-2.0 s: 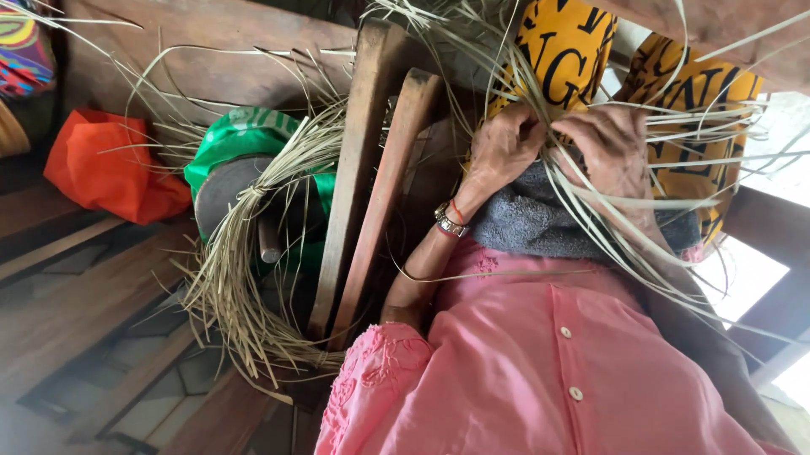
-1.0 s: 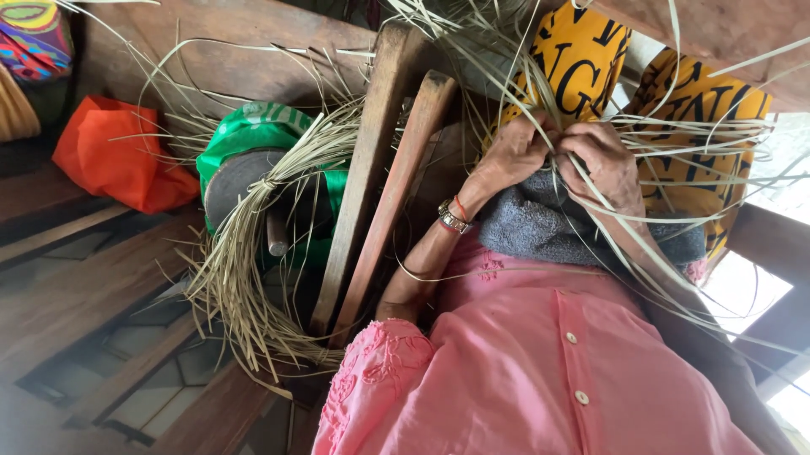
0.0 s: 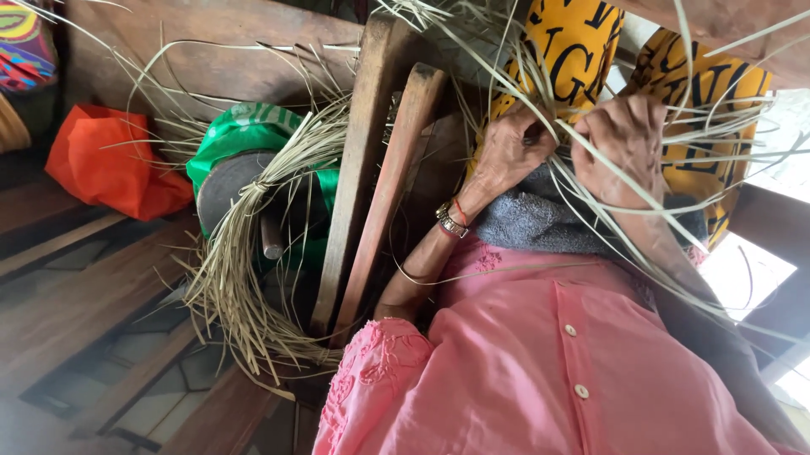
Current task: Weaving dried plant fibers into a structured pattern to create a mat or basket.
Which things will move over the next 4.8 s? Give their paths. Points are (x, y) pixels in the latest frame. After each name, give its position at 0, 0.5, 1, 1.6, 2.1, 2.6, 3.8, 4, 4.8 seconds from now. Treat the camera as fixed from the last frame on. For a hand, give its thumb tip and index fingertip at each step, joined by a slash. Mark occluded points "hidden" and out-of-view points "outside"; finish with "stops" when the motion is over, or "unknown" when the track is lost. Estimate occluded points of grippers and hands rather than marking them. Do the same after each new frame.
partly woven bunch of dried fibers: (557, 142) (548, 138) (545, 108) (548, 105) (552, 111) (560, 119) (556, 120) (557, 123) (552, 117)
left hand: (543, 139)/(557, 117) (557, 138)/(553, 133) (545, 93)/(549, 94) (542, 104)/(542, 101) (548, 120)/(548, 110) (547, 119)/(549, 117) (552, 115)/(552, 125) (554, 116)/(550, 127) (567, 128)/(545, 128)
right hand: (583, 121)/(588, 124) (560, 149)/(550, 147) (538, 127)/(548, 121) (640, 154)/(620, 149) (550, 116)/(557, 101) (677, 99)/(652, 126) (563, 112)/(564, 114) (567, 115)/(566, 119) (572, 129)/(556, 105)

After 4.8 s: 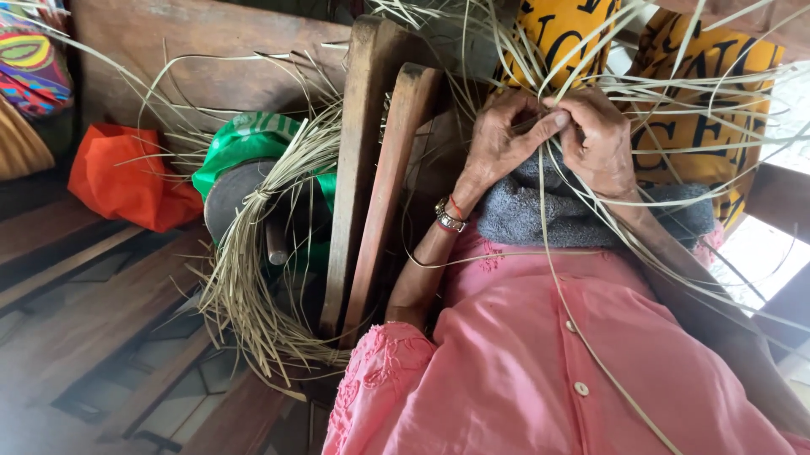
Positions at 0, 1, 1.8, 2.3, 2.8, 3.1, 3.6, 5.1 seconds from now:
left hand: (562, 121)/(540, 123) (494, 95)/(462, 54) (534, 110)/(540, 108) (541, 118)/(539, 120) (538, 122)/(541, 123) (540, 124)/(540, 125) (548, 133)/(543, 130) (541, 128)/(544, 129)
right hand: (569, 121)/(550, 98) (552, 122)/(546, 110) (552, 131)/(550, 99) (555, 145)/(555, 132) (559, 141)/(565, 135) (558, 145)/(561, 141) (570, 112)/(566, 106) (565, 104)/(557, 84)

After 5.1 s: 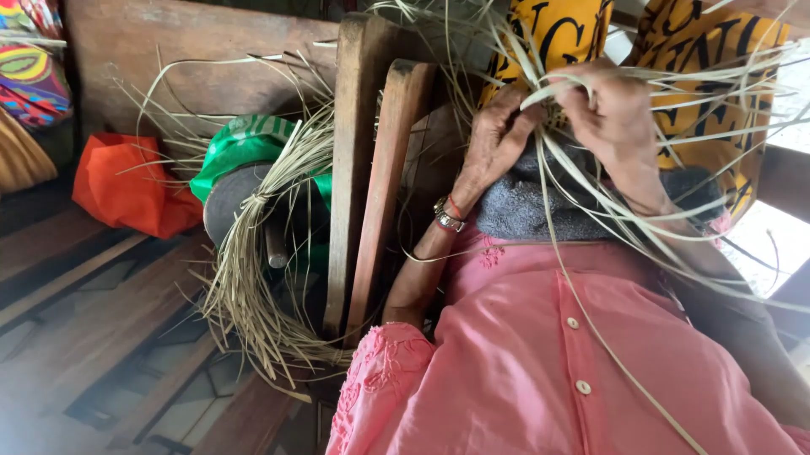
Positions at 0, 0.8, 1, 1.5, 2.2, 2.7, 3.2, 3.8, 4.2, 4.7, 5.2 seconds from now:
partly woven bunch of dried fibers: (543, 107) (547, 114) (546, 114) (543, 109) (550, 108) (560, 100) (552, 104) (540, 106) (527, 109) (533, 111) (534, 115)
left hand: (534, 118)/(537, 119) (543, 114)/(541, 117) (540, 118)/(541, 118) (502, 78)/(507, 73) outside outside (437, 46)/(396, 33) (521, 111)/(532, 102) (506, 116)/(529, 82) (524, 114)/(528, 115) (524, 115)/(527, 113)
right hand: (557, 92)/(547, 72) (586, 105)/(574, 92) (565, 131)/(563, 122) (579, 103)/(587, 85) (592, 88)/(584, 90) (598, 83)/(589, 82) (591, 92)/(583, 85) (560, 108)/(556, 95) (538, 108)/(540, 95) (535, 100)/(540, 91) (540, 96)/(540, 89)

